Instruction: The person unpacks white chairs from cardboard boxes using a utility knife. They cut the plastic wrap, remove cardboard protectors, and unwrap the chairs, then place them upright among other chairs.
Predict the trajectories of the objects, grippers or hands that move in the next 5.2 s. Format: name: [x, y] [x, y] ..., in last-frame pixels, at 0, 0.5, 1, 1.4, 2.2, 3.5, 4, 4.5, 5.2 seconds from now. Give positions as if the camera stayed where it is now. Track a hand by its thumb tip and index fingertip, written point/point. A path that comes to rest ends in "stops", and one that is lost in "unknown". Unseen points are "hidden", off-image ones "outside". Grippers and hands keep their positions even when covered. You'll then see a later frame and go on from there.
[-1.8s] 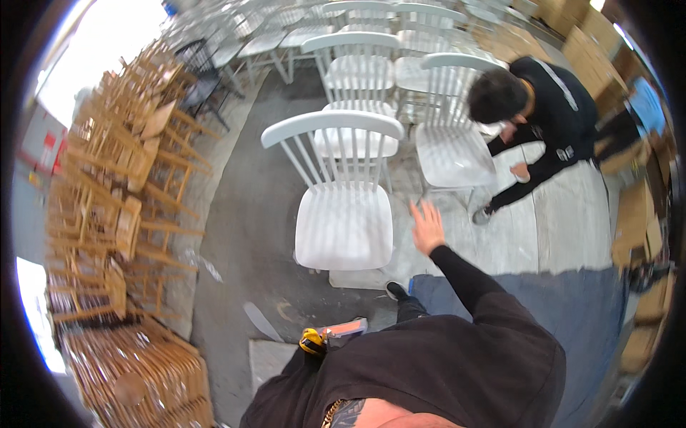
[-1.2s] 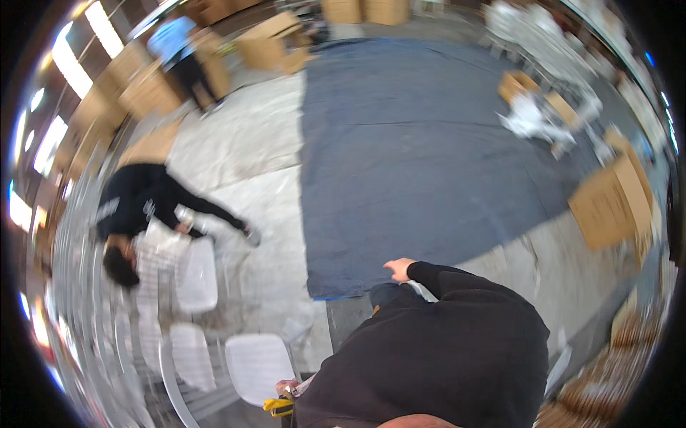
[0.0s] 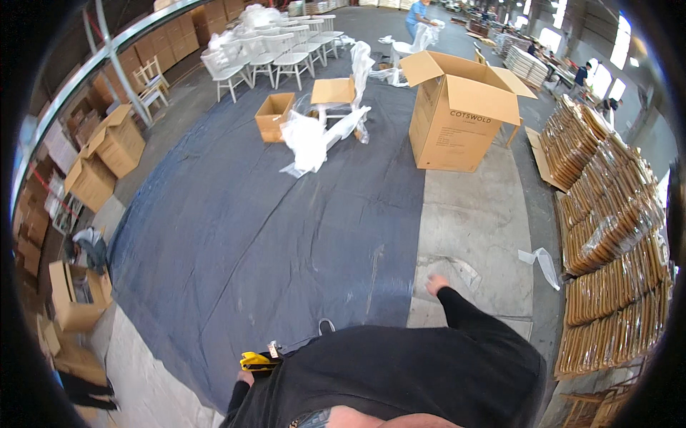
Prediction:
white spindle-back chair: [341, 102] [341, 102] [341, 102] [341, 102] [341, 102] [356, 77] [353, 81] [340, 72] [320, 70]
white foam wrap bag: [332, 123] [332, 123] [332, 123] [332, 123] [361, 90] [351, 82] [337, 88] [335, 103] [342, 99]
left hand: [275, 364]/[269, 370] [308, 191]/[302, 200] [302, 174]/[298, 182] [307, 93]/[305, 97] [322, 102]/[321, 107] [356, 54]/[350, 55] [368, 65]/[361, 65] [343, 57]/[341, 55] [311, 54]/[303, 52]
right hand: [422, 284]/[424, 278] [419, 277]/[424, 280] [377, 112]/[376, 113] [369, 86]/[374, 88] [363, 62]/[366, 66] [374, 49]/[375, 52] [356, 52]/[353, 49] [355, 65]/[355, 62] [345, 73]/[346, 67]

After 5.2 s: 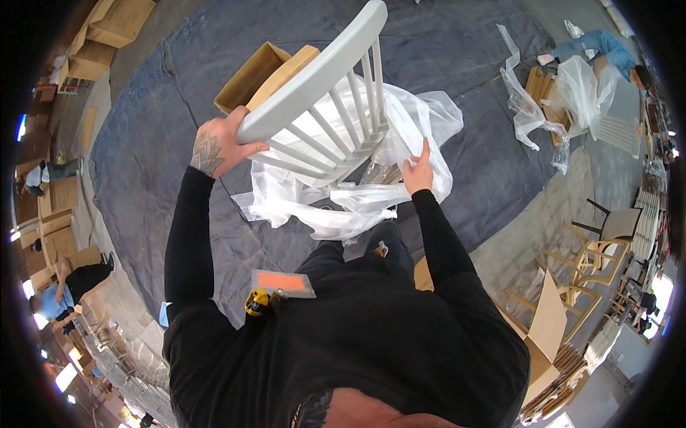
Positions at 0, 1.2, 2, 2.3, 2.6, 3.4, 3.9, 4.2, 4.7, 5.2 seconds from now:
white spindle-back chair: [327, 139] [334, 141] [322, 146] [328, 152] [343, 125] [337, 140] [337, 136] [324, 130] [271, 150] [204, 262]
white foam wrap bag: [375, 171] [395, 135] [395, 155] [404, 156] [402, 145] [351, 153] [351, 153] [351, 153] [351, 153] [359, 129]
left hand: [265, 147]/[248, 119] [153, 140]/[134, 117] [138, 91]/[128, 76] [144, 166]/[131, 152] [191, 135]/[182, 118] [264, 141]/[218, 127] [345, 133]/[336, 135] [302, 120]/[317, 132] [183, 122]/[189, 119] [49, 276]/[62, 309]
right hand: [404, 163]/[428, 139] [387, 171]/[389, 149] [355, 214]/[363, 209] [387, 177]/[400, 166] [414, 179]/[422, 175] [369, 108]/[378, 93] [367, 109]/[380, 97] [354, 99]/[368, 89] [338, 144]/[307, 102] [432, 65]/[432, 66]

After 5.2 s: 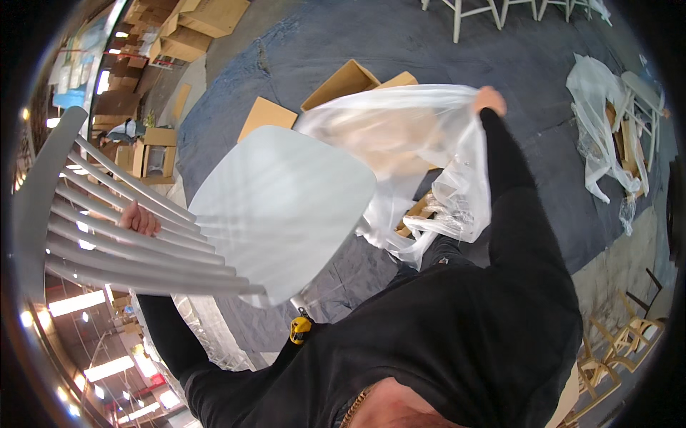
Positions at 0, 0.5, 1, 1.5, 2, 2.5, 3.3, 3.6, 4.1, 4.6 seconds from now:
white spindle-back chair: [241, 219] [218, 276] [198, 319] [201, 321] [174, 358] [185, 379] [188, 359] [184, 355] [202, 335] [239, 326]
white foam wrap bag: [413, 150] [424, 189] [389, 202] [341, 207] [341, 207] [369, 188] [351, 193] stops
left hand: [130, 197]/[131, 219] [80, 270]/[86, 295] [54, 309]/[64, 332] [72, 353]/[84, 369] unknown
right hand: [484, 94]/[486, 95] [337, 269]/[328, 235] [400, 221]/[403, 221] [261, 270]/[261, 271] [221, 264]/[215, 254] [276, 210]/[278, 207] [280, 242]/[248, 227] [216, 282]/[214, 298] [236, 277]/[243, 279] [266, 266]/[271, 265]

